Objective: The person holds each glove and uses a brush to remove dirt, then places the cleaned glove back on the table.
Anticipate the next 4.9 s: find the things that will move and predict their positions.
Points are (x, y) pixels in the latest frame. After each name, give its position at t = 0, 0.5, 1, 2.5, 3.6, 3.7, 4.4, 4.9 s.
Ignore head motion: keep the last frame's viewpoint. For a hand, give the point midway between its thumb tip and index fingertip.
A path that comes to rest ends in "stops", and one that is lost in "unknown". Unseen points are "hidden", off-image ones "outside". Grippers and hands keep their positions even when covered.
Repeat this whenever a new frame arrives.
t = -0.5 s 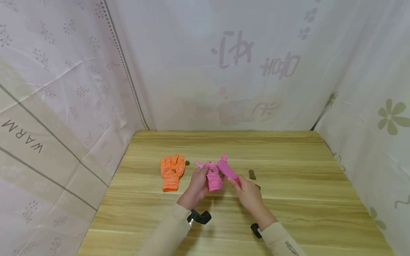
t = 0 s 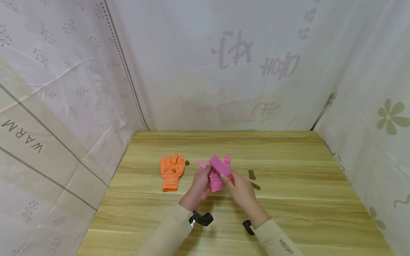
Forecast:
pink knit glove: (215, 177) (213, 174) (212, 173) (220, 172) (215, 171) (214, 170) (208, 169) (207, 170)
pink brush: (222, 169) (229, 170) (234, 171) (244, 170) (242, 174) (242, 174) (240, 177) (241, 180)
brown dirt clump: hidden hidden (219, 170) (234, 178) (256, 170) stops
left hand: (220, 164) (215, 162) (214, 162) (221, 160) (219, 165) (219, 165) (214, 164) (209, 166)
right hand: (232, 176) (238, 181) (244, 180) (253, 180) (252, 183) (251, 183) (250, 187) (252, 186)

